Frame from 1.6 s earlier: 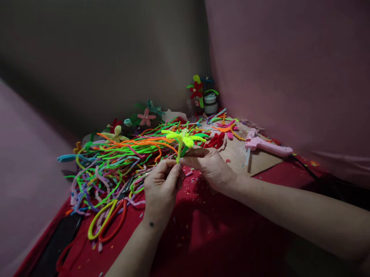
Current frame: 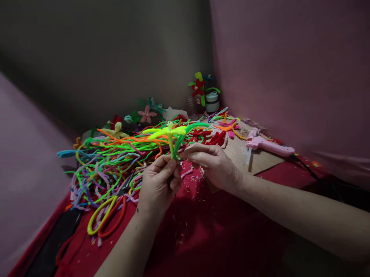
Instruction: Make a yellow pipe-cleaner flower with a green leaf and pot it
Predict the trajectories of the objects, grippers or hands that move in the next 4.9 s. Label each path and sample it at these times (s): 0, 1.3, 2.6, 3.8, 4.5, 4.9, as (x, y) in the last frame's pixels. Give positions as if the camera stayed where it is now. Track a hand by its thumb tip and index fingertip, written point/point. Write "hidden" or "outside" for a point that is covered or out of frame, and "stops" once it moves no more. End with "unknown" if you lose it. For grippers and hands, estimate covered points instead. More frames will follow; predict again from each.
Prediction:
yellow pipe-cleaner flower with green leaf: (172, 141) (179, 142) (186, 146) (185, 148) (190, 144) (187, 145)
left hand: (179, 160)/(176, 165) (183, 163)/(180, 165) (185, 162)/(184, 173) (182, 164)/(182, 175) (188, 169)/(182, 160) (184, 167)/(185, 166)
right hand: (188, 157)/(181, 157) (183, 171)/(172, 155) (183, 164)/(182, 159) (184, 169)/(179, 166) (188, 159)/(189, 164) (185, 162)/(183, 164)

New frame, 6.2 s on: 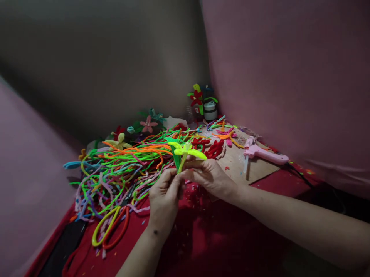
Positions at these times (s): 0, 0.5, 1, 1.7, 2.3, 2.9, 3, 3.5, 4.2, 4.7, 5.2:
yellow pipe-cleaner flower with green leaf: (183, 157) (187, 161) (181, 155) (175, 149) (170, 150) (176, 148) (178, 149) (174, 148) (174, 149) (177, 147) (175, 150)
left hand: (182, 175)/(183, 178) (186, 178)/(181, 181) (184, 173)/(184, 180) (180, 171)/(178, 177) (177, 172)/(175, 176) (182, 171)/(179, 181) (182, 170)/(178, 179) (175, 170)/(175, 175) (181, 172)/(178, 176) (181, 174)/(179, 172) (177, 172)/(175, 174)
right hand: (182, 179)/(178, 173) (189, 174)/(184, 168) (185, 169)/(183, 170) (178, 165)/(179, 169) (176, 169)/(175, 171) (178, 167)/(176, 167) (179, 167)/(179, 169) (177, 168)/(171, 167) (176, 168)/(173, 170) (179, 164)/(178, 170) (178, 168)/(173, 170)

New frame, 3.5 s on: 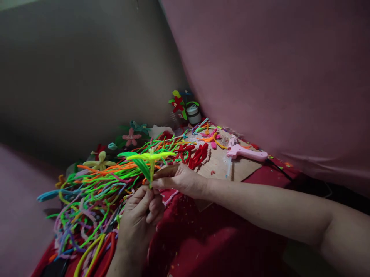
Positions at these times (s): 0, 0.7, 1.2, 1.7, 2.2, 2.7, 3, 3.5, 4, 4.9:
yellow pipe-cleaner flower with green leaf: (150, 165) (150, 166) (154, 162) (150, 167) (157, 165) (149, 166) (156, 162) (152, 163) (157, 161) (157, 162)
left hand: (154, 188)/(156, 193) (161, 189)/(160, 193) (162, 190)/(162, 188) (155, 190)/(155, 192) (160, 189)/(161, 197) (156, 191)/(156, 193) (163, 190)/(161, 189) (159, 192)/(156, 195) (164, 191)/(164, 191) (161, 191)/(163, 194)
right hand: (151, 188)/(147, 187) (150, 189)/(150, 189) (153, 183)/(155, 188) (152, 189)/(149, 191) (153, 185)/(153, 187) (152, 189)/(150, 190) (153, 184)/(156, 186) (152, 187)/(153, 193) (154, 182)/(155, 186) (155, 184)/(154, 185)

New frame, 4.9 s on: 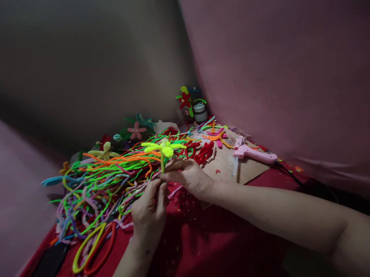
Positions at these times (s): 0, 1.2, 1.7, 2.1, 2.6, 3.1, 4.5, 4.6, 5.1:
yellow pipe-cleaner flower with green leaf: (164, 155) (157, 153) (159, 155) (154, 156) (160, 151) (162, 155) (162, 153) (166, 152) (159, 151)
left hand: (166, 185)/(168, 188) (166, 183)/(162, 186) (168, 184)/(164, 184) (161, 185)/(163, 196) (166, 182)/(165, 188) (164, 184)/(165, 192) (163, 185)/(167, 192) (165, 185)/(168, 188) (166, 183)/(167, 188)
right hand: (161, 176)/(160, 178) (159, 177)/(155, 180) (157, 176)/(157, 184) (158, 183)/(158, 178) (159, 175)/(159, 177) (159, 178)/(162, 181) (159, 182)/(161, 180) (159, 180)/(163, 179) (159, 177)/(156, 183)

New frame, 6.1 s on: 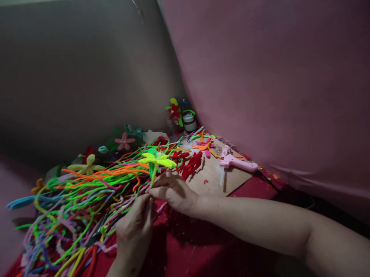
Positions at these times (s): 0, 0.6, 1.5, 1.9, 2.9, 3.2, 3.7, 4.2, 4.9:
yellow pipe-cleaner flower with green leaf: (154, 165) (147, 165) (147, 167) (152, 166) (154, 162) (154, 164) (159, 159) (151, 160) (156, 183)
left hand: (155, 201)/(155, 198) (151, 199)/(153, 205) (151, 201)/(152, 207) (152, 202)/(152, 202) (155, 199)/(154, 202) (155, 200)/(156, 205) (158, 200)/(158, 202) (155, 201)/(156, 204) (158, 213)/(160, 217)
right hand: (146, 191)/(152, 201) (147, 195)/(142, 198) (147, 196)/(146, 194) (149, 194)/(149, 194) (149, 193)/(153, 192) (148, 194)/(153, 191) (149, 189)/(152, 193) (148, 191)/(148, 195) (153, 205)/(161, 209)

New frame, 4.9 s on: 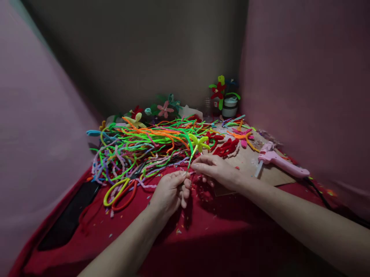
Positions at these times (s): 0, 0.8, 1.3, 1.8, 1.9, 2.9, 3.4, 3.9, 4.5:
scissors with red and yellow handles: (125, 188) (120, 189) (165, 206) (178, 199) (178, 198) (163, 207) hidden hidden (140, 190)
small roll of floral tape: hidden (207, 173) (207, 174) (207, 174) (207, 174) (209, 171) (208, 168) (210, 167) (214, 168)
left hand: (191, 174)/(191, 178) (120, 194)/(118, 192) (172, 221)/(177, 219) (184, 212)/(188, 212) (186, 210)/(188, 211) (174, 213)/(176, 209) unknown
right hand: (191, 165)/(194, 172) (198, 168)/(197, 171) (198, 170)/(196, 171) (197, 170)/(197, 171) (197, 170)/(197, 171) (202, 166)/(199, 172) (201, 162)/(195, 168) (205, 159)/(195, 164) (207, 159)/(197, 164)

